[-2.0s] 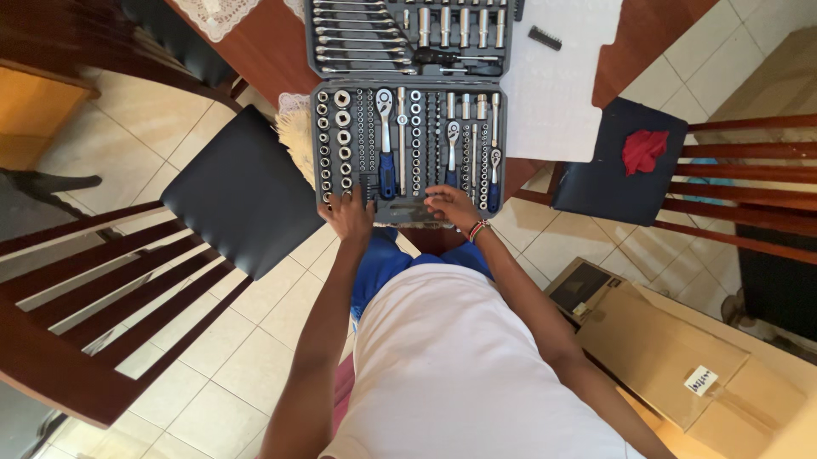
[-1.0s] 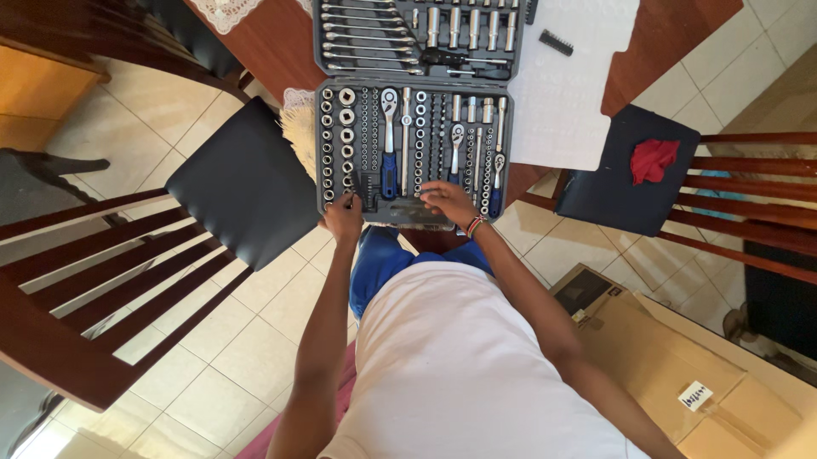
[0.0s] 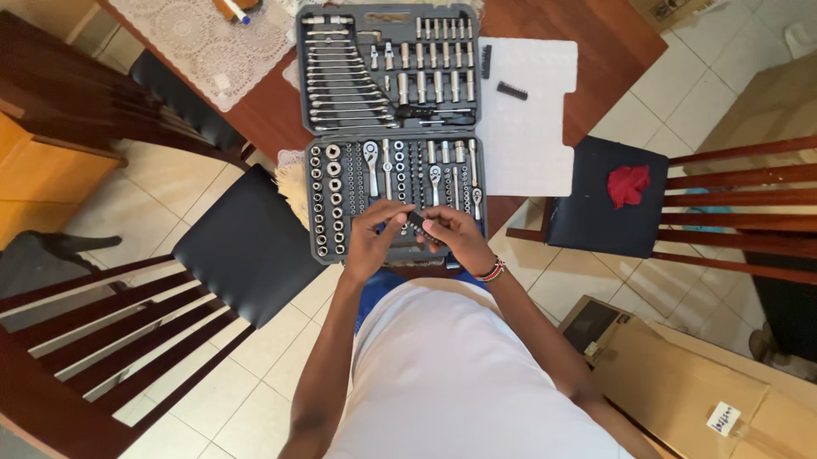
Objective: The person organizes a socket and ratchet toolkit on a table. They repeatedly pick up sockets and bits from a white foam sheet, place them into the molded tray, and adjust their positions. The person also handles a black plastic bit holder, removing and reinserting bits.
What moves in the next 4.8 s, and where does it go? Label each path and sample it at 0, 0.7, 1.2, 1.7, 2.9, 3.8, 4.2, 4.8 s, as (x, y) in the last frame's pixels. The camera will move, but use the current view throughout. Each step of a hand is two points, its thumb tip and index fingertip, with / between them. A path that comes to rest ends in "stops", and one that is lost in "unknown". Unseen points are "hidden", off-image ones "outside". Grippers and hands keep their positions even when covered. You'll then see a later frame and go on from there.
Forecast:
black plastic bit holder strip: (423, 227) (478, 235) (486, 230) (468, 232) (437, 252) (494, 250) (494, 246) (494, 240)
left hand: (405, 219)/(410, 207) (456, 247)/(457, 226) (468, 234)/(466, 219) (453, 243)/(451, 220) (427, 259)/(422, 230) (466, 253)/(466, 232) (468, 251)/(467, 232) (465, 235)/(466, 221)
right hand: (428, 223)/(419, 220) (468, 231)/(459, 233) (478, 227)/(466, 225) (465, 233)/(456, 227) (445, 241)/(442, 242) (479, 258)/(476, 234) (484, 255)/(482, 230) (486, 242)/(481, 222)

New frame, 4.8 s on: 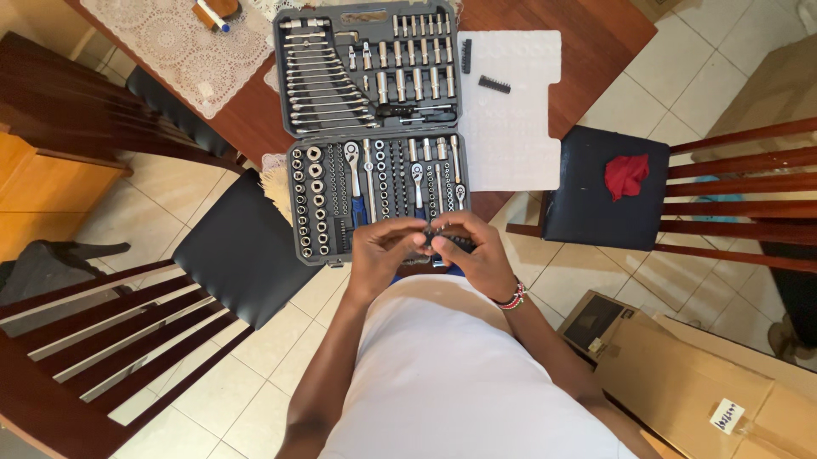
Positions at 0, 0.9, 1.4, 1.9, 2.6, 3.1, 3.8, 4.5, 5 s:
black plastic bit holder strip: (449, 241) (403, 213) (360, 205) (394, 231) (396, 224) (408, 222) (432, 217) (429, 230) (430, 226)
small metal screwdriver bit: hidden (417, 205) (453, 208) (429, 224) (422, 214) (412, 205) (422, 221) (405, 210) (411, 212)
left hand: (419, 237)/(422, 223) (417, 215)/(416, 201) (379, 206)/(374, 184) (424, 231)/(422, 226) (414, 219)/(419, 210) (401, 207)/(408, 200) (423, 226)/(428, 219) (403, 218)/(400, 208) (409, 222)/(406, 210)
right hand: (437, 243)/(434, 224) (427, 213)/(428, 213) (461, 208)/(455, 211) (436, 228)/(433, 235) (431, 227)/(430, 224) (414, 214)/(408, 184) (428, 220)/(427, 205) (438, 212)/(420, 207) (433, 217)/(423, 206)

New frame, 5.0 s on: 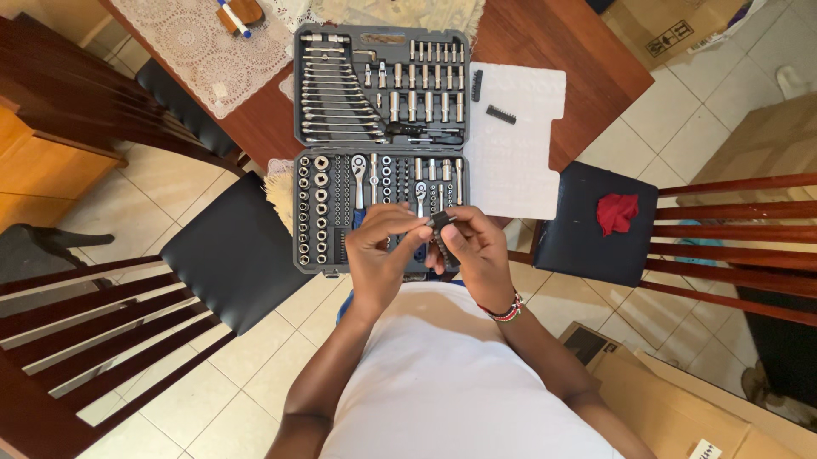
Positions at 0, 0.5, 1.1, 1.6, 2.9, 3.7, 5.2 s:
black plastic bit holder strip: (446, 238) (446, 242) (447, 247) (446, 250) (437, 236) (430, 231) (428, 228)

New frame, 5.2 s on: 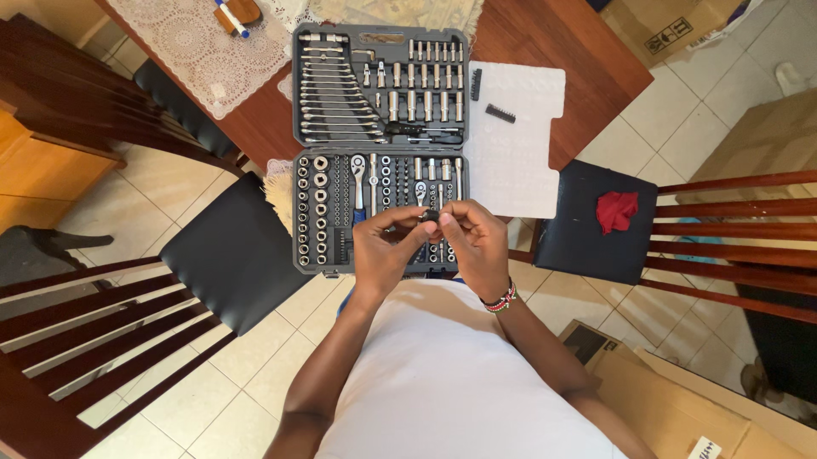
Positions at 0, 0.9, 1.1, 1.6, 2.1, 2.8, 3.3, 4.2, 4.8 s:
black plastic bit holder strip: (428, 227) (425, 233) (425, 235) (423, 235) (421, 233) (388, 220) (414, 230) (421, 238) (451, 222)
small metal screwdriver bit: hidden hidden hidden hidden (432, 221) (470, 203) (447, 208) (433, 212) (421, 214)
left hand: (428, 227)/(426, 211) (428, 223)/(422, 210) (427, 224)/(421, 211) (424, 219)/(420, 209) (423, 220)/(419, 207) (384, 201)/(391, 191) (420, 213)/(427, 200) (423, 214)/(433, 208) (417, 226)/(413, 211)
right hand: (446, 218)/(439, 215) (441, 222)/(439, 216) (441, 221)/(439, 219) (442, 220)/(439, 217) (443, 218)/(439, 214) (483, 208)/(478, 204) (456, 211)/(450, 211) (425, 224)/(426, 206) (462, 209)/(441, 216)

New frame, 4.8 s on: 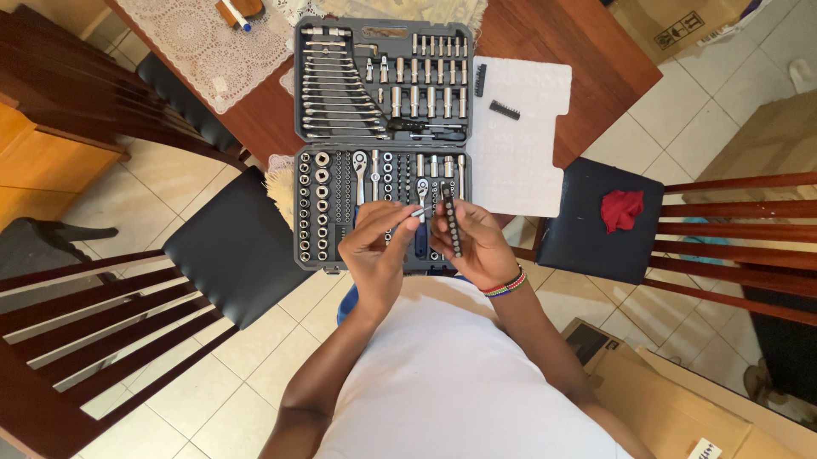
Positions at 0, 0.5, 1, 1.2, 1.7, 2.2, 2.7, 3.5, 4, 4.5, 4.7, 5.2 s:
black plastic bit holder strip: (451, 221) (440, 225) (433, 228) (434, 227) (438, 229) (439, 233) (440, 240) (442, 240) (439, 241) (441, 232) (439, 233) (450, 234)
left hand: (416, 224)/(412, 210) (419, 220)/(413, 207) (414, 220)/(414, 210) (414, 217)/(418, 209) (418, 217)/(422, 214) (418, 221)/(421, 217) (417, 226)/(420, 222) (420, 225)/(425, 218) (415, 216)/(418, 212) (426, 223)/(428, 214) (425, 226)/(426, 219) (411, 221)/(412, 214)
right hand: (462, 208)/(441, 214) (450, 217)/(435, 215) (435, 227)/(431, 214) (436, 224)/(431, 206) (441, 219)/(436, 209) (439, 221)/(436, 213) (437, 227)/(435, 224) (444, 225)/(439, 223) (438, 226)/(433, 221) (445, 221)/(440, 214) (441, 229)/(440, 214) (450, 228)/(447, 213)

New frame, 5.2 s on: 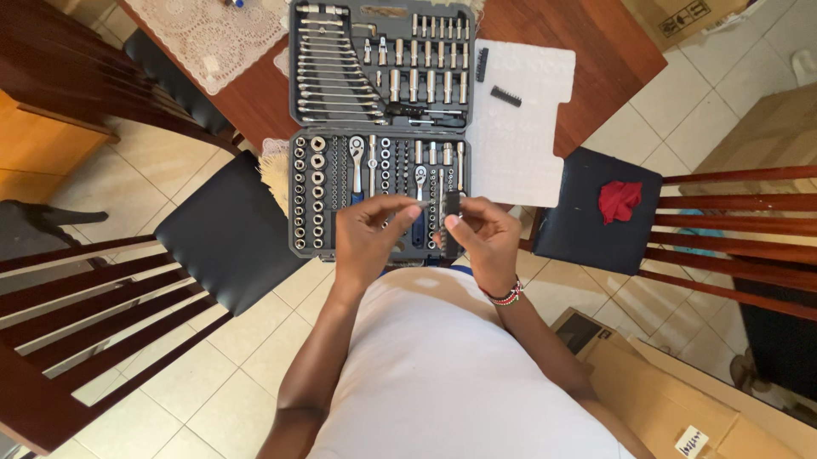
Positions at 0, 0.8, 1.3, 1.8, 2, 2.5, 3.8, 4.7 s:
black plastic bit holder strip: (452, 224) (471, 218) (471, 218) (469, 211) (458, 212) (448, 215) (443, 217) (441, 216)
small metal screwdriver bit: (424, 204) (442, 219) (437, 219) (437, 207) (426, 205) stops
left hand: (412, 211)/(413, 204) (434, 224)/(434, 214) (433, 225)/(428, 210) (427, 214)/(431, 206) stops
right hand: (452, 219)/(449, 203) (453, 215)/(449, 220) (452, 214)/(448, 220) (448, 210)/(443, 199) (464, 204)/(447, 173) (452, 210)/(448, 205) (444, 213)/(439, 209) (439, 211)/(440, 208)

